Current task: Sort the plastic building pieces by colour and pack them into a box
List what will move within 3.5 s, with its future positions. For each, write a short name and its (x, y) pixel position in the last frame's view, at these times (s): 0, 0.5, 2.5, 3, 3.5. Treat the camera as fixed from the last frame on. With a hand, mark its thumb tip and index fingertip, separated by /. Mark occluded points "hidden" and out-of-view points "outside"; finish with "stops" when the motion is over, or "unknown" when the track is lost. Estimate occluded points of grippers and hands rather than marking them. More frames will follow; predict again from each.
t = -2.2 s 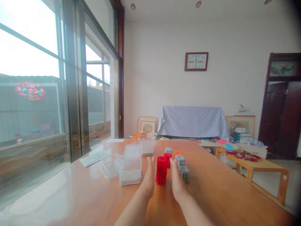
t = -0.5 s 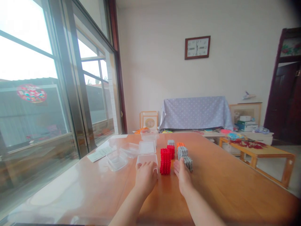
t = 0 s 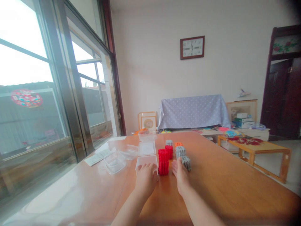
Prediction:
red plastic building piece: (163, 151) (163, 151) (154, 165) stops
left hand: (155, 172)/(157, 170) (156, 162)/(157, 156) (154, 166)/(154, 160) unknown

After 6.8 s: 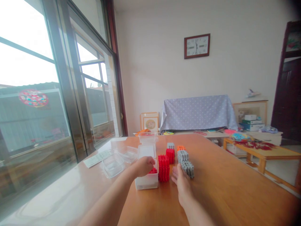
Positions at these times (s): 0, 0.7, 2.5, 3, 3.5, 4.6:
red plastic building piece: (163, 157) (162, 156) (153, 168) (152, 169) hidden hidden
red plastic building piece: hidden hidden (164, 158) (164, 158) (163, 157) (151, 167)
left hand: (152, 167)/(154, 166) (161, 160)/(161, 152) (155, 169)/(153, 170) (156, 157)/(158, 154) (163, 162)/(164, 154) (148, 171)/(149, 166)

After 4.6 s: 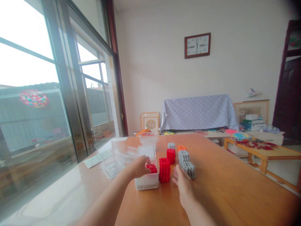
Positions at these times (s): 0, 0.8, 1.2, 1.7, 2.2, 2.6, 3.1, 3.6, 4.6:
red plastic building piece: (165, 160) (164, 160) (161, 157) (151, 168) (153, 168) hidden hidden hidden hidden
red plastic building piece: hidden hidden hidden (164, 160) (164, 160) (164, 160) (162, 158) (149, 165) (149, 168)
left hand: (148, 171)/(150, 166) (162, 163)/(162, 154) (159, 161)/(159, 154) (149, 171)/(149, 167) (149, 171)/(151, 171) (161, 163)/(161, 154) (160, 162)/(161, 153) (146, 168)/(148, 162) (143, 159)/(142, 167)

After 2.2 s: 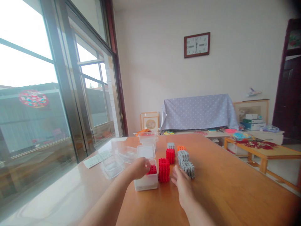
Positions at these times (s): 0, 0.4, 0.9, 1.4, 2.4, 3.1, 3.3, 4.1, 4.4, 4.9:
red plastic building piece: (164, 160) (164, 160) (162, 159) (148, 165) (148, 168) (148, 168) (148, 168) (148, 168) hidden hidden
red plastic building piece: hidden hidden hidden (163, 163) (163, 163) (163, 163) (163, 163) (156, 160) (150, 166) (147, 167)
left hand: (148, 171)/(150, 171) (160, 163)/(160, 154) (159, 163)/(160, 154) (145, 168)/(147, 162) (142, 160)/(141, 168) (129, 153)/(134, 156) (131, 154)/(135, 157) (131, 153)/(134, 158) (132, 154)/(135, 159) (135, 157)/(136, 158)

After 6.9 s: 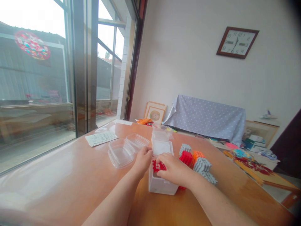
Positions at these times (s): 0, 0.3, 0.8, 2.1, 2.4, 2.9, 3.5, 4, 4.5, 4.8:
red plastic building piece: (159, 166) (157, 172) (157, 172) (157, 172) (157, 172) hidden hidden hidden hidden hidden
red plastic building piece: hidden hidden hidden (186, 169) (174, 162) (159, 166) (157, 172) stops
right hand: (160, 173)/(158, 167) (162, 168)/(157, 166) (152, 162)/(154, 168) (191, 178)/(185, 169) (176, 169)/(172, 160) (161, 174)/(160, 167) (156, 163)/(153, 164) (160, 161)/(156, 162) (160, 172)/(159, 169) (158, 174)/(158, 172)

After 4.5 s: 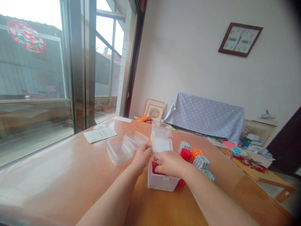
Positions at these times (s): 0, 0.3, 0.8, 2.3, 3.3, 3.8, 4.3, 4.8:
red plastic building piece: hidden hidden hidden (164, 162) (157, 165) (157, 165) (157, 165) hidden
red plastic building piece: hidden hidden hidden hidden hidden (183, 168) (179, 158) (159, 162)
right hand: (159, 169)/(158, 166) (157, 170)/(158, 169) (162, 167)/(162, 173) (166, 169)/(164, 158) (166, 159)/(161, 155) (187, 179)/(180, 163) (178, 167)/(174, 155) (159, 172)/(156, 157)

